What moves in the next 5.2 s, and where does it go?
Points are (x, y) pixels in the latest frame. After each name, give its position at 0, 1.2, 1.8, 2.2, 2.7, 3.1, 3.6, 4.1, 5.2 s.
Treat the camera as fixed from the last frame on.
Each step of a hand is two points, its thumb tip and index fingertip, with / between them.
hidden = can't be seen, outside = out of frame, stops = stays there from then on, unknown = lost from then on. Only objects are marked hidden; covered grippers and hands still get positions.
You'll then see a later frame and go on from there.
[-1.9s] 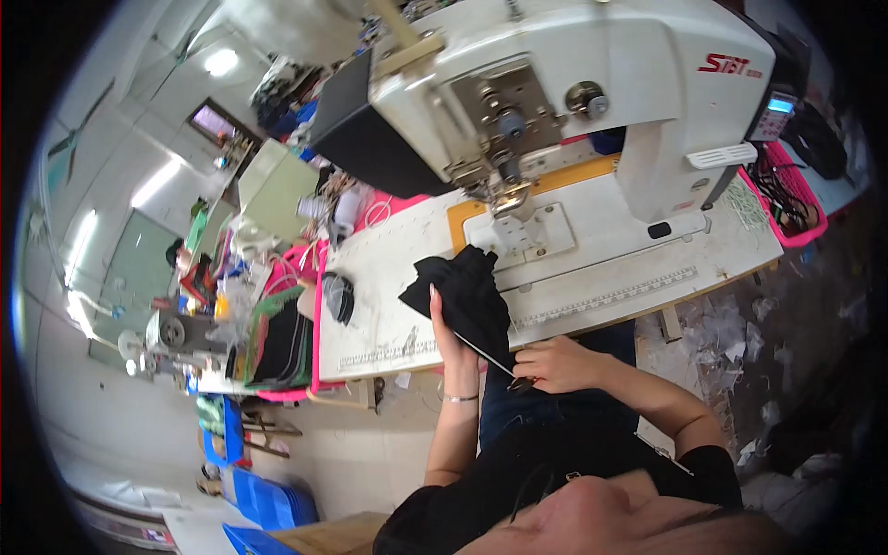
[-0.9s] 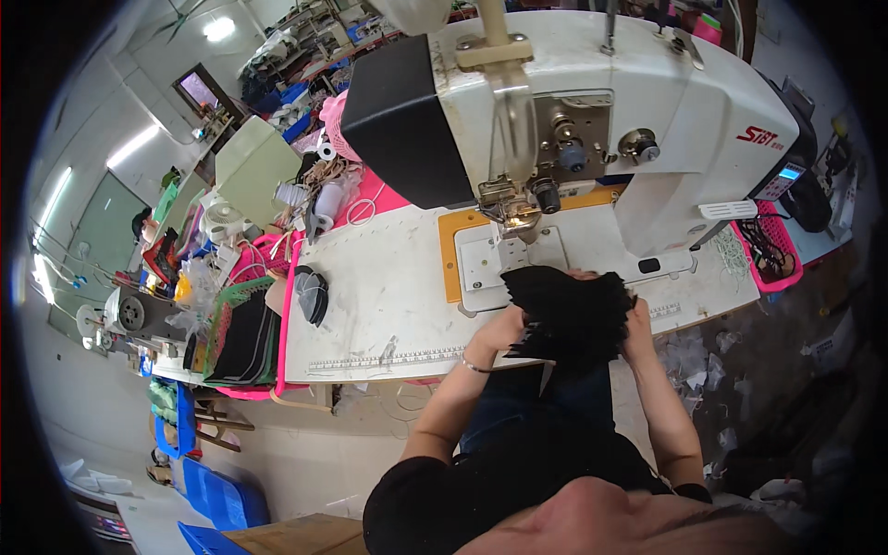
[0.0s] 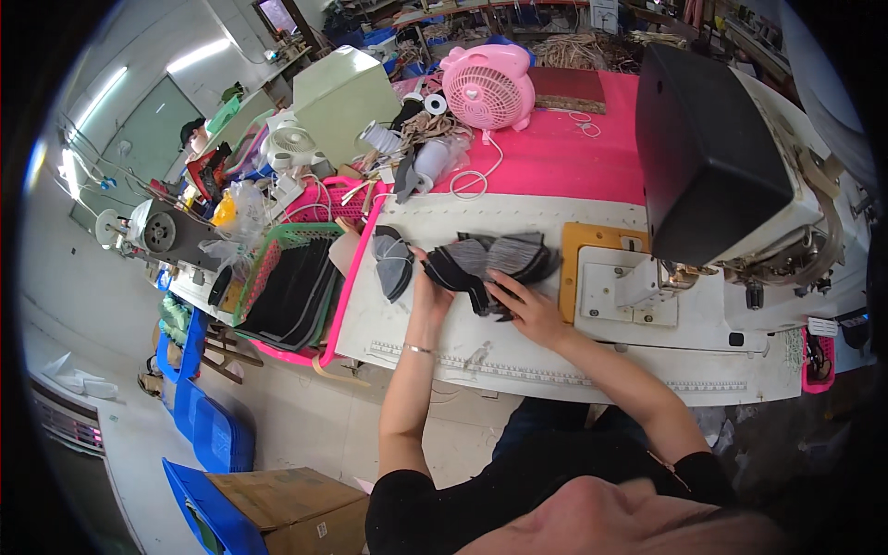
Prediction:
black thread snips: hidden hidden hidden hidden (676, 366) (677, 353) (668, 303) stops
stack of grey and black fabric pieces: (458, 271) (629, 350) (667, 351) (710, 361) stops
stack of grey and black fabric pieces: (519, 258) (501, 244) stops
grey fabric piece with black edging: hidden hidden (662, 339) (681, 352) (689, 355) (692, 338) (692, 294) (691, 295) (685, 294)
left hand: (416, 251)/(453, 247) (590, 329)/(569, 315) (609, 334)/(598, 312) (642, 364)/(635, 343) (636, 353)/(631, 331) (642, 333)/(640, 324) (641, 275)/(640, 274) (634, 268)/(636, 266) (629, 264)/(632, 258)
right hand: (515, 313)/(489, 285) (658, 338)/(646, 353) (660, 352)/(656, 340) (649, 364)/(647, 349) (658, 364)/(662, 357) (660, 345)/(662, 341) (652, 296)/(641, 315) stops

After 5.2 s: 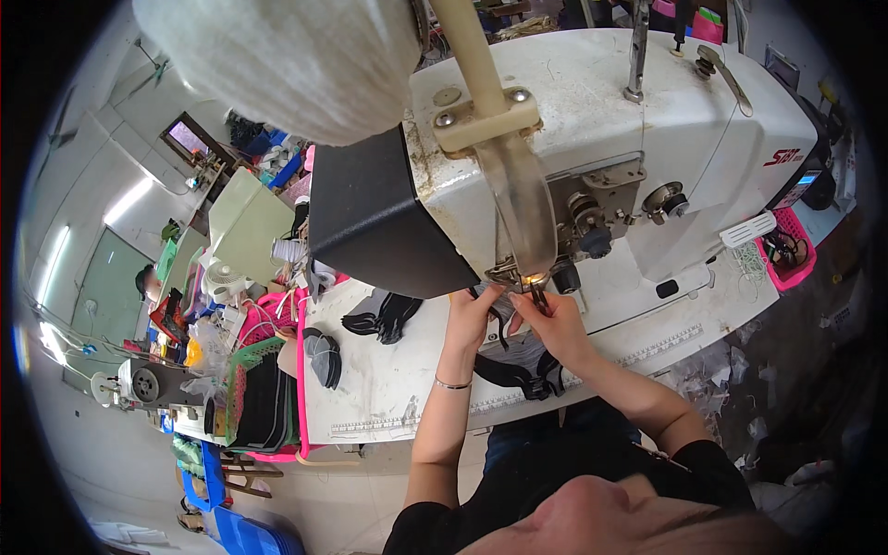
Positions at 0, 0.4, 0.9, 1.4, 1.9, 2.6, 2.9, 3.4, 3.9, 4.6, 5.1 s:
black thread snips: (541, 301) (543, 297) (545, 301) (562, 314) (529, 327) hidden hidden hidden (562, 351) (561, 333) (539, 297)
grey fabric piece with black edging: (501, 307) (503, 304) (505, 300) (494, 296) (472, 340) (430, 366) (421, 363) stops
grey fabric piece with black edging: hidden hidden hidden hidden hidden hidden hidden (529, 347) (516, 354) (511, 337) (502, 311)
left hand: (496, 282)/(500, 274) (497, 275)/(495, 262) (494, 278)/(493, 262) (466, 272)/(478, 286) (483, 321)/(480, 318) (420, 363)/(404, 363) (474, 347)/(457, 335) (509, 351)/(499, 336) (515, 343)/(505, 336) (519, 329)/(520, 325) (499, 286)/(503, 280)
right hand: (518, 299)/(518, 322) (519, 295)/(518, 318) (523, 296)/(515, 308) (542, 315)/(530, 322) (532, 333)/(529, 324) (578, 310)/(575, 298) (587, 348)/(585, 341) (551, 349)/(553, 342) (540, 362)/(544, 353) (537, 333)/(543, 336) (519, 300)/(516, 323)

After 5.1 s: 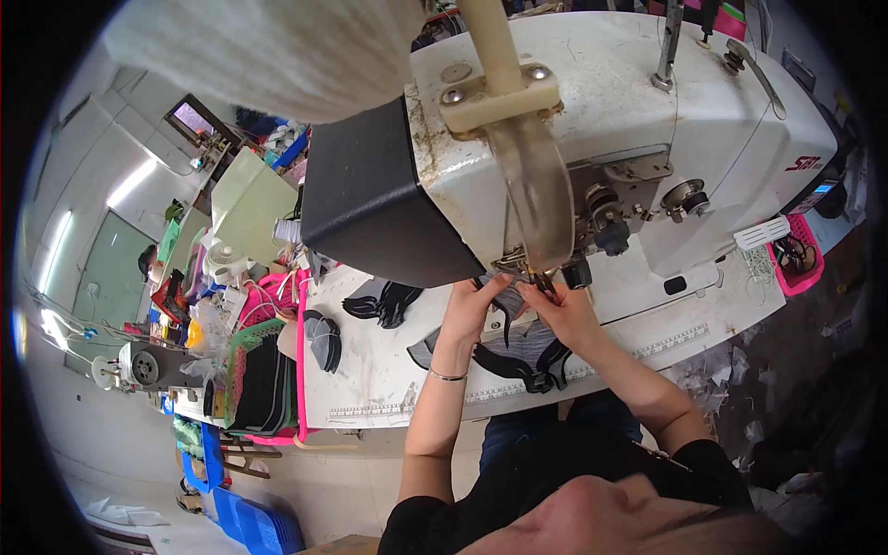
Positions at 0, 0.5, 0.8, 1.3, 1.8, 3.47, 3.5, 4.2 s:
grey fabric piece with black edging: (506, 300) (504, 297) (505, 299) (506, 292) (505, 289) (434, 353) stops
left hand: (504, 275)/(509, 268) (501, 272)/(507, 264) (503, 275)/(509, 269) (494, 265)/(501, 260) (497, 266)/(494, 258) (665, 349)/(658, 315) (675, 340)/(669, 307) (687, 298)/(677, 282)
right hand: (525, 290)/(521, 313) (524, 288)/(517, 307) (525, 293)/(520, 313) (524, 286)/(520, 307) (525, 287)/(517, 299) (858, 192)/(856, 177) (853, 178)/(850, 165) unknown

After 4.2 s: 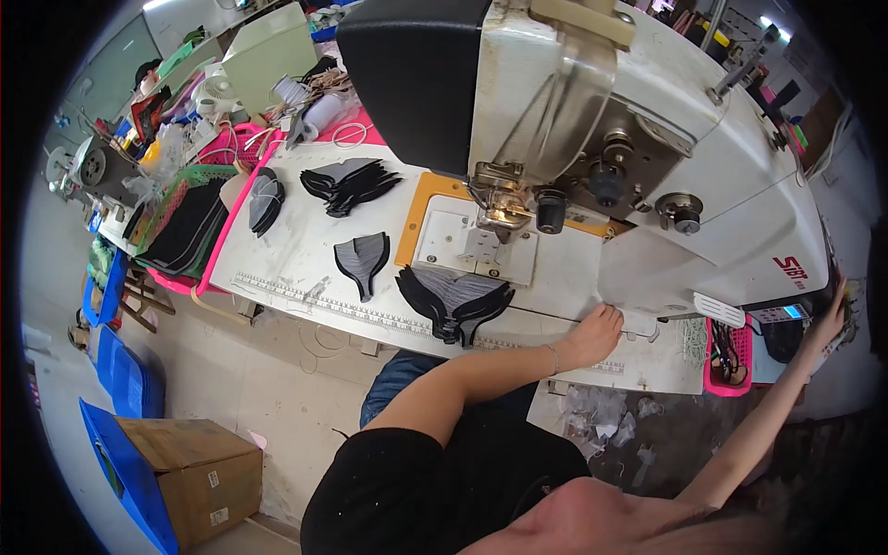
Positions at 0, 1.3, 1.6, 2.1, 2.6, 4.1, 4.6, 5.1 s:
black thread snips: hidden hidden hidden hidden (501, 314) (506, 253) stops
grey fabric piece with black edging: hidden hidden hidden (461, 294) (452, 280) (458, 239) stops
left hand: (617, 336)/(615, 318) (613, 339)/(607, 330) (609, 364)/(608, 346) (438, 292)/(432, 269) (454, 292)/(451, 276) (467, 213)/(473, 214) stops
right hand: (841, 281)/(838, 266) (831, 276)/(838, 261) (822, 292)/(833, 279) (715, 349)/(723, 338) (468, 308)/(473, 294) (484, 234)/(467, 254) stops

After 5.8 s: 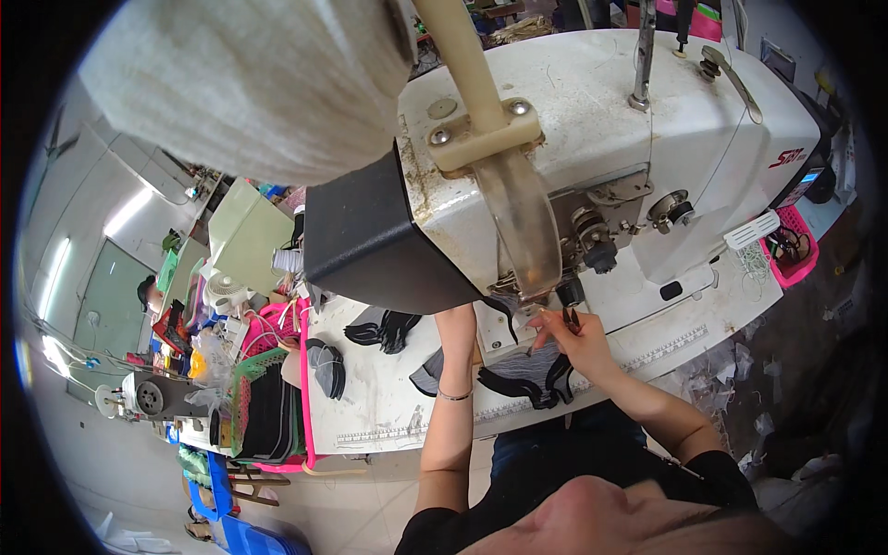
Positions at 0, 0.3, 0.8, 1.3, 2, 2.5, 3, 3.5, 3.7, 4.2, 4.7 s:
black thread snips: (570, 321) (579, 322) (591, 322) (583, 325) (575, 345) (568, 359) (577, 363) (579, 354) (583, 353) (562, 320) (550, 304)
grey fabric piece with black edging: (499, 309) (495, 308) (477, 371) (428, 378) stops
grey fabric piece with black edging: hidden hidden hidden (526, 363) (535, 360) (520, 362) (522, 362) (525, 363) (529, 361) (510, 331) (501, 318)
left hand: (463, 284)/(463, 275) (473, 282)/(464, 267) (461, 353)/(457, 335) (505, 366)/(489, 347) (524, 366)/(517, 348) (527, 367)/(517, 358) (532, 375)/(520, 361) (531, 362)/(517, 338) (527, 361)/(517, 330) (516, 316)/(518, 315) (502, 294)/(506, 298)
right hand: (546, 315)/(533, 326) (555, 317)/(542, 328) (565, 317)/(554, 328) (560, 323)/(551, 334) (552, 356)/(550, 346) (548, 365)/(544, 345) (548, 377)/(545, 363) (548, 367)/(555, 368) (549, 361)/(558, 364) (534, 327)/(540, 342) (522, 308)/(519, 329)

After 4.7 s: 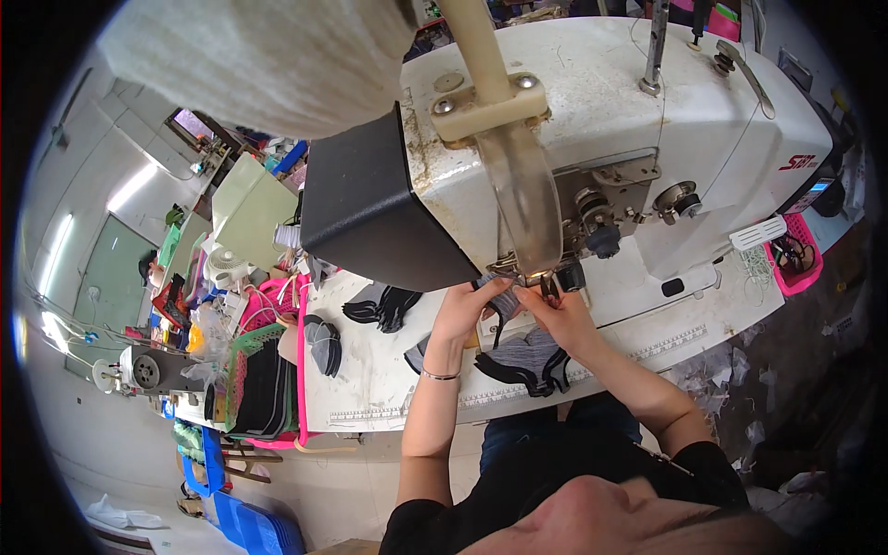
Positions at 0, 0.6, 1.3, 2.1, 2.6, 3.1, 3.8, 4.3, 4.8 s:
black thread snips: (551, 290) (549, 294) (554, 288) (608, 303) (592, 321) (578, 354) (569, 326) (548, 296) (547, 295)
grey fabric piece with black edging: (501, 301) (501, 301) (503, 292) (415, 353) (424, 356) stops
grey fabric piece with black edging: hidden hidden hidden hidden (534, 345) (525, 353) (514, 327) (503, 298) (504, 300)
left hand: (503, 277)/(507, 282) (504, 278)/(508, 279) (485, 265)/(492, 259) (413, 349)/(402, 340) (522, 355)/(503, 335) (529, 355)/(515, 342) (521, 314)/(520, 312) (504, 283)/(512, 287) (502, 277)/(501, 261)
right hand: (523, 293)/(518, 314) (521, 297)/(517, 318) (530, 288)/(519, 304) (581, 300)/(569, 310) (565, 317)/(556, 325) (546, 364)/(549, 354) (539, 325)/(547, 334) (525, 295)/(528, 315) (522, 294)/(519, 316)

